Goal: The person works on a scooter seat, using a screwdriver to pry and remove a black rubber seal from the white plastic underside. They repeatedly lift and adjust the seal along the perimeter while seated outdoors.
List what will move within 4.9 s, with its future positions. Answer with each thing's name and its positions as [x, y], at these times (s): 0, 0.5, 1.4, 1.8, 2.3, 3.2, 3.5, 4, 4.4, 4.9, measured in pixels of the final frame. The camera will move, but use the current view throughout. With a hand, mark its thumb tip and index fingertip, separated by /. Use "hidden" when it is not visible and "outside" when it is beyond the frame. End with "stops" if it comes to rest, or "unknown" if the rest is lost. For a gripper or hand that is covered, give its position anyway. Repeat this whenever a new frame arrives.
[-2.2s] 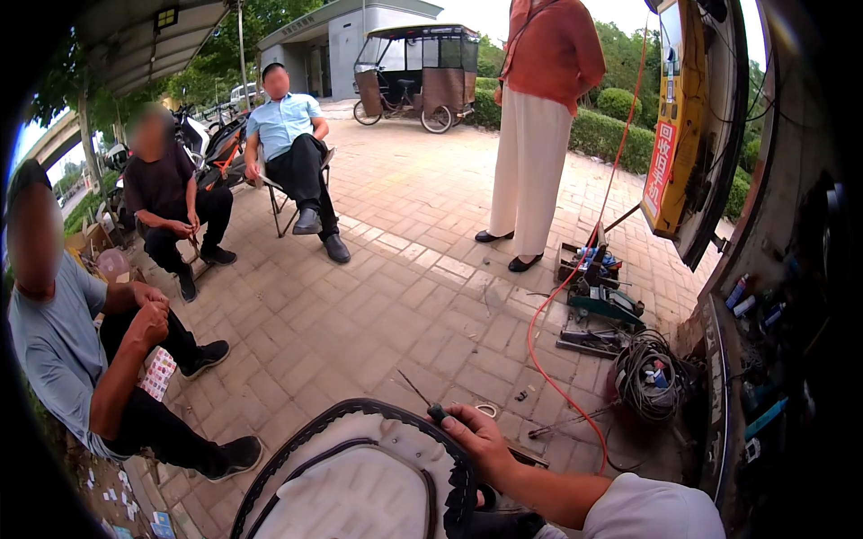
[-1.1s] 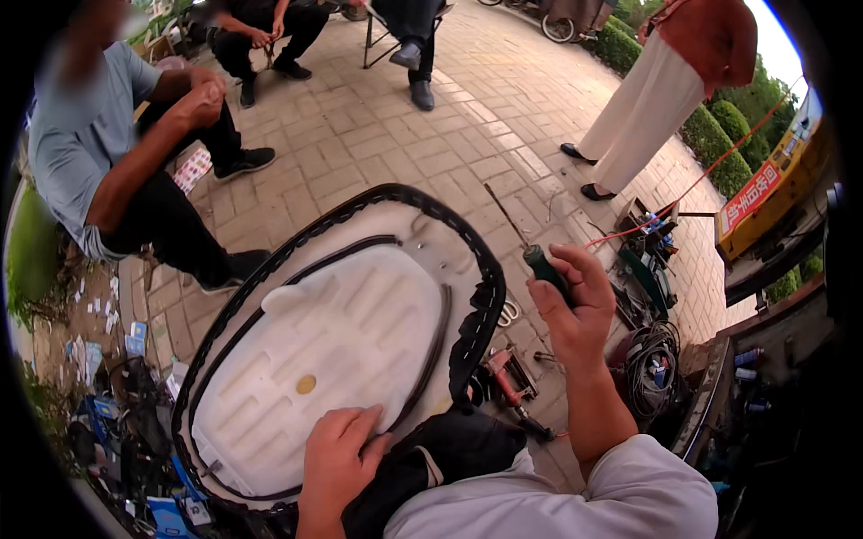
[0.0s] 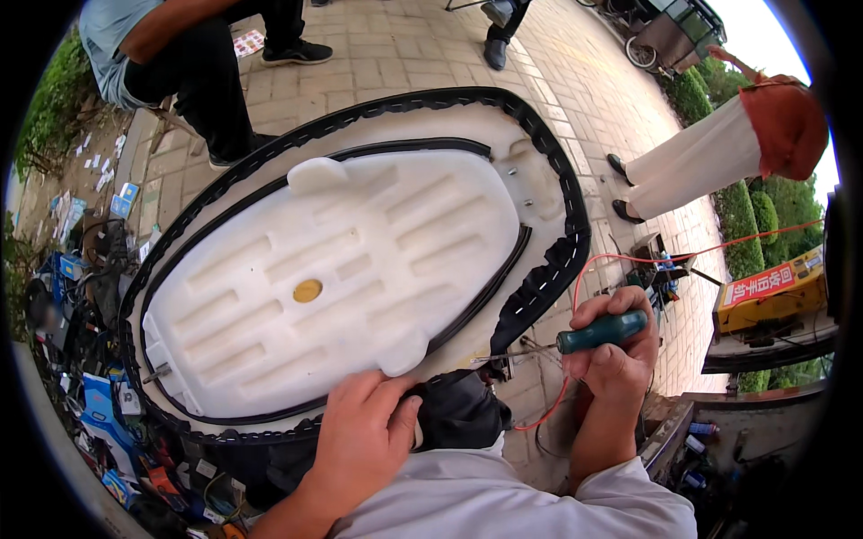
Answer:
green-handled screwdriver: [566, 342] [602, 347] [503, 358] [494, 343] [537, 291] [475, 436] [466, 413] [461, 410] [455, 418] [460, 432]
scooter seat with white plastic underside and black trim: [344, 272] [221, 338] [330, 271] [367, 237] [404, 207] [357, 281] [361, 278] stops
right hand: [613, 350]/[616, 302] [643, 343]/[641, 292] [524, 360]/[537, 317] [508, 351]/[510, 308] [503, 303]/[504, 256] [483, 451]/[487, 431] [476, 430]/[479, 405] [470, 428]/[475, 402] [459, 436]/[466, 412] [462, 448]/[472, 429]

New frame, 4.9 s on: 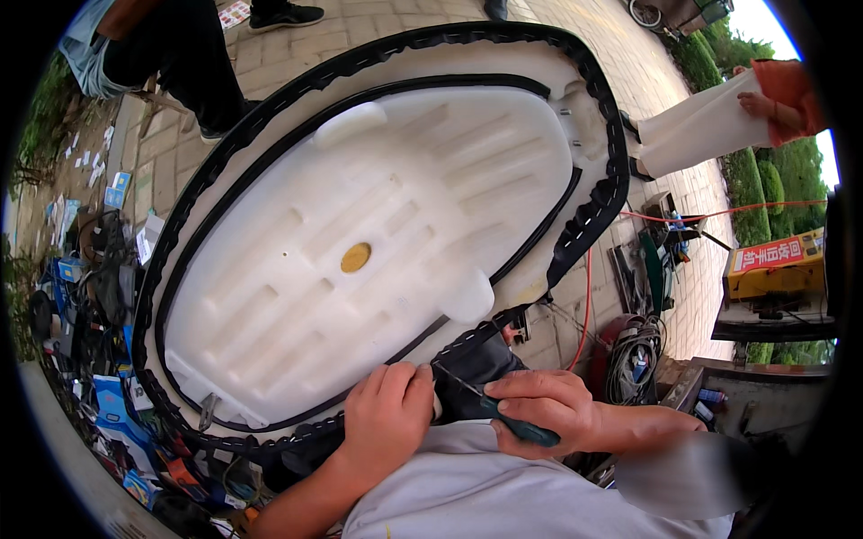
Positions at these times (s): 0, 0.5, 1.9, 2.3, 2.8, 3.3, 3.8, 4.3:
green-handled screwdriver: [492, 406] [501, 380] [490, 410] [498, 410] [505, 398] [543, 374] [525, 374] [527, 389]
scooter seat with white plastic underside and black trim: [376, 240] [377, 238] [375, 234] [376, 230] [376, 233] [371, 235] [356, 241] [376, 233]
left hand: [422, 390]/[425, 371] [419, 388]/[423, 370] [421, 388]/[427, 374] [423, 389]/[437, 364] [428, 390]/[441, 366] [451, 368]/[458, 351] [105, 432]/[83, 419] [444, 387]/[446, 370]
right hand: [493, 422]/[505, 402] [505, 399]/[511, 372] [492, 432]/[501, 426] [503, 429]/[511, 417] [508, 421]/[517, 400] [550, 404]/[563, 367] [550, 396]/[553, 359] [531, 407]/[538, 386]

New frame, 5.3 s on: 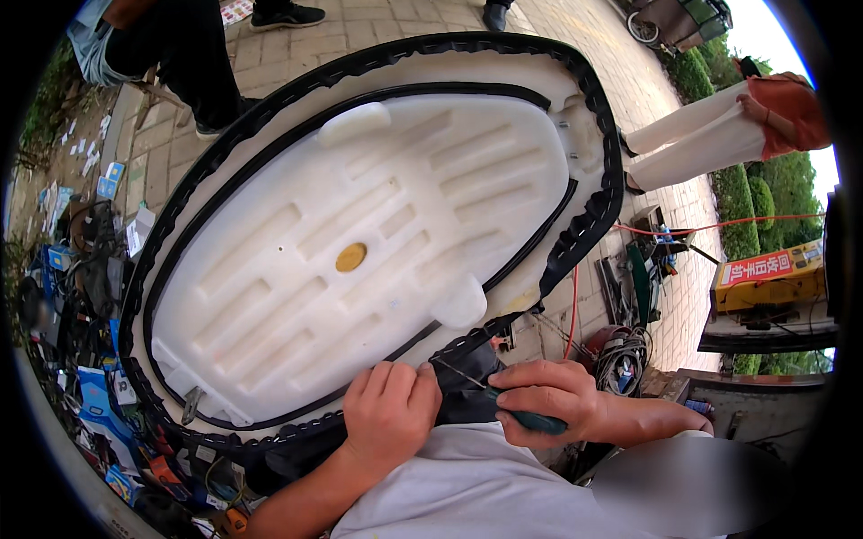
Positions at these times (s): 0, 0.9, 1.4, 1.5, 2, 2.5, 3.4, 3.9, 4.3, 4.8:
green-handled screwdriver: [498, 396] [486, 401] [494, 394] [479, 400] [506, 396] [517, 385] [496, 398] [481, 379] [502, 385] [495, 379]
scooter seat with white plastic underside and black trim: [368, 243] [366, 245] [368, 246] [365, 249] [367, 239] [370, 233] [368, 238] [365, 234] [367, 226] [362, 223]
left hand: [427, 382]/[426, 370] [421, 378]/[421, 371] [422, 379]/[421, 377] [420, 381]/[420, 373] [426, 381]/[422, 371] [420, 365]/[424, 356] [418, 362]/[412, 362] [407, 351]/[405, 352] [402, 357]/[407, 344] [402, 350]/[403, 340]
right hand: [501, 412]/[504, 398] [486, 420]/[490, 406] [488, 414]/[489, 400] [483, 418]/[485, 407] [506, 419]/[514, 403] [519, 406]/[525, 389] [496, 417]/[501, 403] [487, 408]/[490, 399] [504, 411]/[513, 393] [494, 406]/[506, 387]

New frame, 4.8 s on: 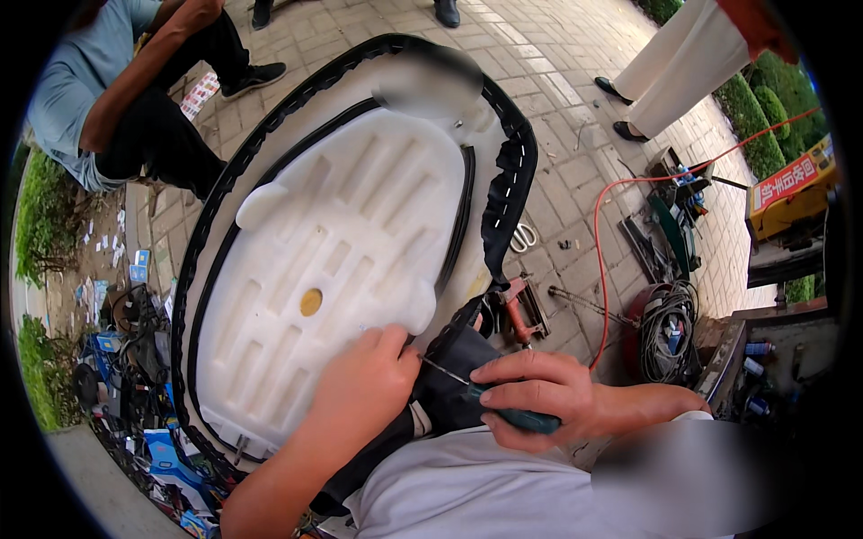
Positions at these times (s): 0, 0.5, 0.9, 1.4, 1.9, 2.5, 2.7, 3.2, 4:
green-handled screwdriver: [477, 391] [557, 359] [509, 385] [490, 391] [486, 401] [490, 404] [487, 407] [495, 405] [518, 387]
scooter seat with white plastic underside and black trim: [336, 269] [267, 317] [306, 297] [340, 287] [339, 288] [343, 286] [339, 283] [338, 283] [332, 283]
left hand: [404, 372]/[403, 363] [201, 434]/[180, 441] [376, 434]/[350, 406] [441, 387]/[438, 372] [442, 384]/[440, 369] [440, 382]/[440, 363] [439, 382]/[438, 363] [440, 385]/[438, 367] [370, 372]/[364, 363]
right hand: [485, 416]/[484, 399] [567, 377]/[576, 352] [520, 406]/[521, 387] [503, 410]/[493, 394] [495, 421]/[486, 408] [495, 424]/[488, 417] [491, 430]/[483, 417] [496, 426]/[488, 420] [527, 412]/[530, 391]

